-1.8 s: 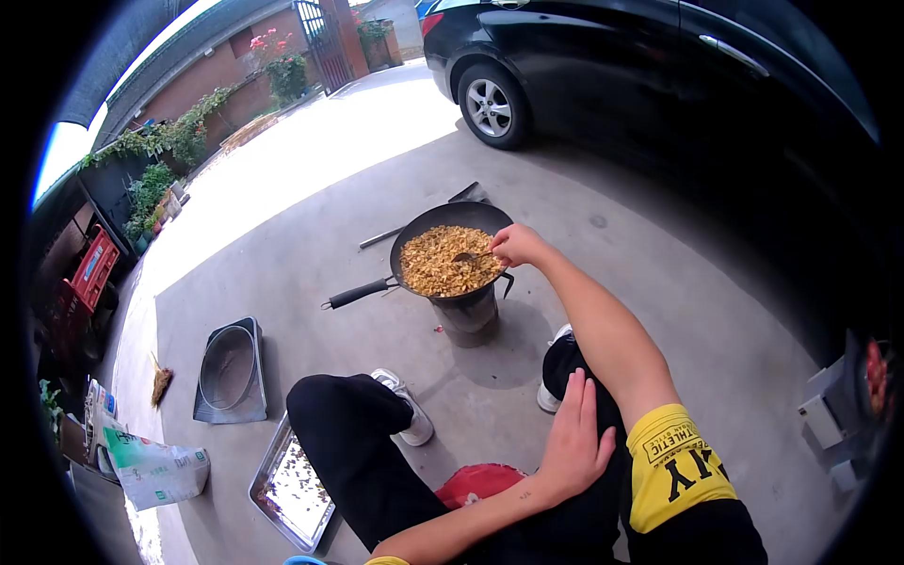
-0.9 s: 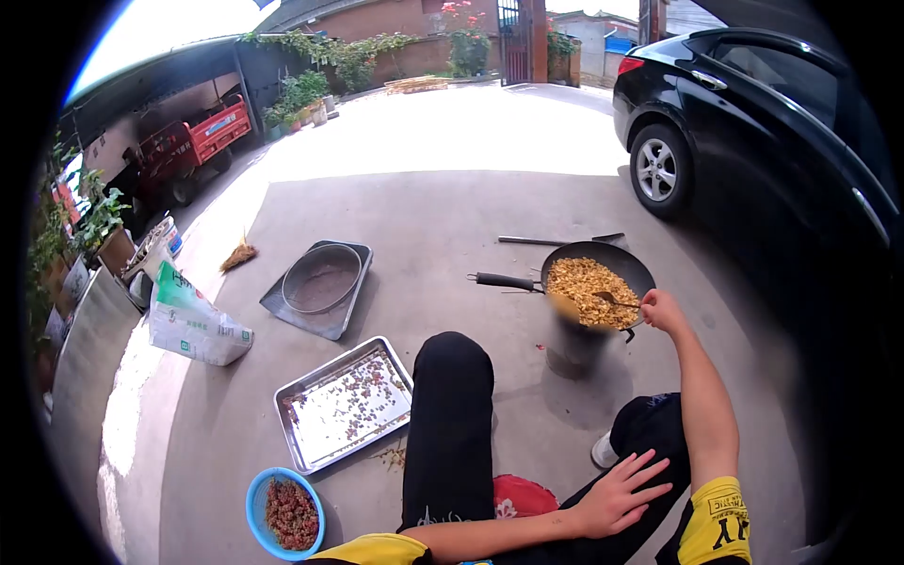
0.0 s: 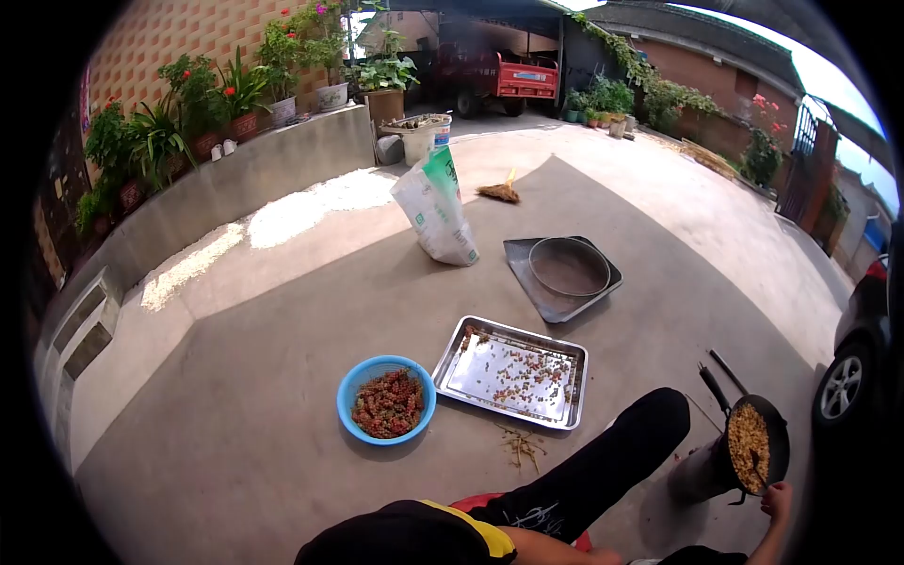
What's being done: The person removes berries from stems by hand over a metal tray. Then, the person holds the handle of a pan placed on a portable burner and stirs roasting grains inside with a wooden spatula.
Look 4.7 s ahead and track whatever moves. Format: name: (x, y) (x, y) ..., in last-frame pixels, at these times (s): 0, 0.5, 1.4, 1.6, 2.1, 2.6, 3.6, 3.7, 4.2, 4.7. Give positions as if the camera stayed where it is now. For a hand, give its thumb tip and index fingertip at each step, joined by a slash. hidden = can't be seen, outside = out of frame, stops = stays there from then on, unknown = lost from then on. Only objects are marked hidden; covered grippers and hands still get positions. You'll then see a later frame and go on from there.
wooden spatula: (759, 472) (759, 473) (765, 466) (763, 468) (778, 462) (768, 473) (759, 452) (767, 446) (762, 470) (763, 451)
left hand: outside outside (749, 533)/(760, 530) (782, 373)/(785, 367) (742, 399)/(746, 393) (715, 389)/(711, 385) stops
right hand: (772, 489)/(769, 488) (768, 490)/(767, 489) (771, 488)/(768, 488) (768, 494)/(769, 492) (789, 476)/(786, 483) (791, 474)/(790, 487) (771, 453)/(764, 466) (777, 452)/(772, 464) (772, 471)/(771, 483) (772, 458)/(767, 471)

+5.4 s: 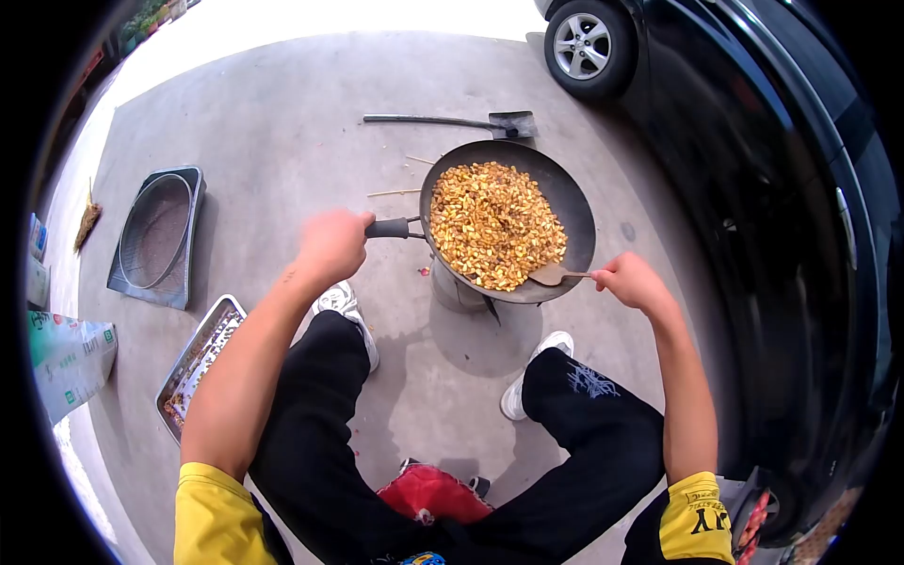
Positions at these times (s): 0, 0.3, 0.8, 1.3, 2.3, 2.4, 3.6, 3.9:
wooden spatula: (564, 274) (533, 246) (524, 202) (553, 291) (519, 210) (544, 234) (553, 245) (537, 267)
right hand: (594, 273)/(603, 284) (549, 255)/(554, 266) (544, 209)/(551, 219) (591, 284)/(598, 301) (559, 215)/(557, 232) (585, 233)/(591, 255) (590, 244)/(598, 267) (560, 264)/(575, 281)

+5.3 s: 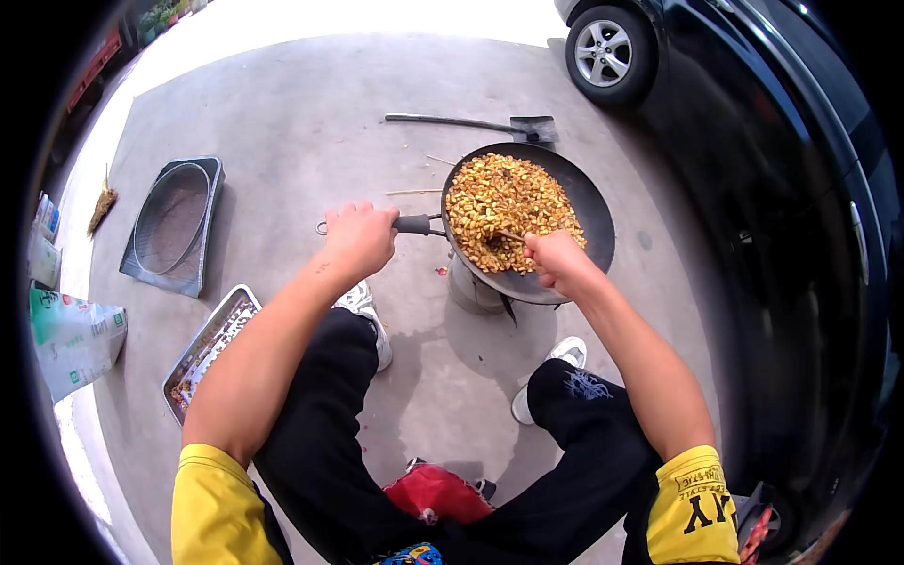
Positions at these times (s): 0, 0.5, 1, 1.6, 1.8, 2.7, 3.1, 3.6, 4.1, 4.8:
wooden spatula: (510, 236) (551, 222) (537, 246) (597, 249) (603, 248) (550, 172) (541, 182) (565, 224) (584, 205) (550, 218)
right hand: (526, 238)/(530, 258) (593, 221)/(593, 241) (548, 244)/(555, 259) (624, 256)/(627, 261) (632, 262)/(636, 263) (573, 175)/(572, 174) (559, 191)/(558, 189) (605, 235)/(609, 238) (610, 203)/(618, 212) (583, 233)/(584, 231)

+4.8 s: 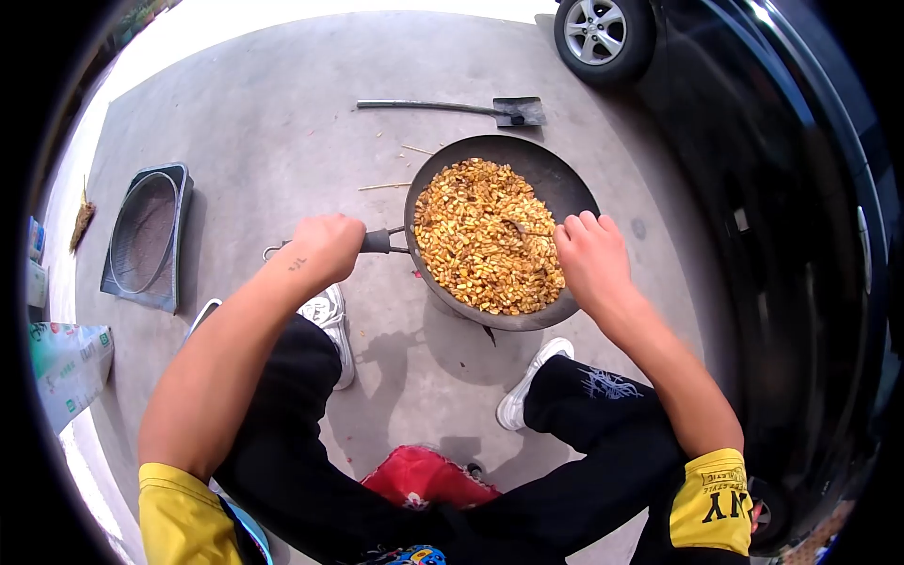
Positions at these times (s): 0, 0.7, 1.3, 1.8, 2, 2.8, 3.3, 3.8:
wooden spatula: (530, 233) (568, 217) (541, 239) (592, 248) (574, 235) (590, 228) (557, 232) (538, 215)
right hand: (568, 251)/(569, 249) (604, 222)/(607, 225) (589, 261)/(591, 261) (632, 248)/(632, 252) (609, 234)/(613, 242) (631, 249)/(636, 253) (580, 238)/(584, 244) (582, 222)/(584, 225)

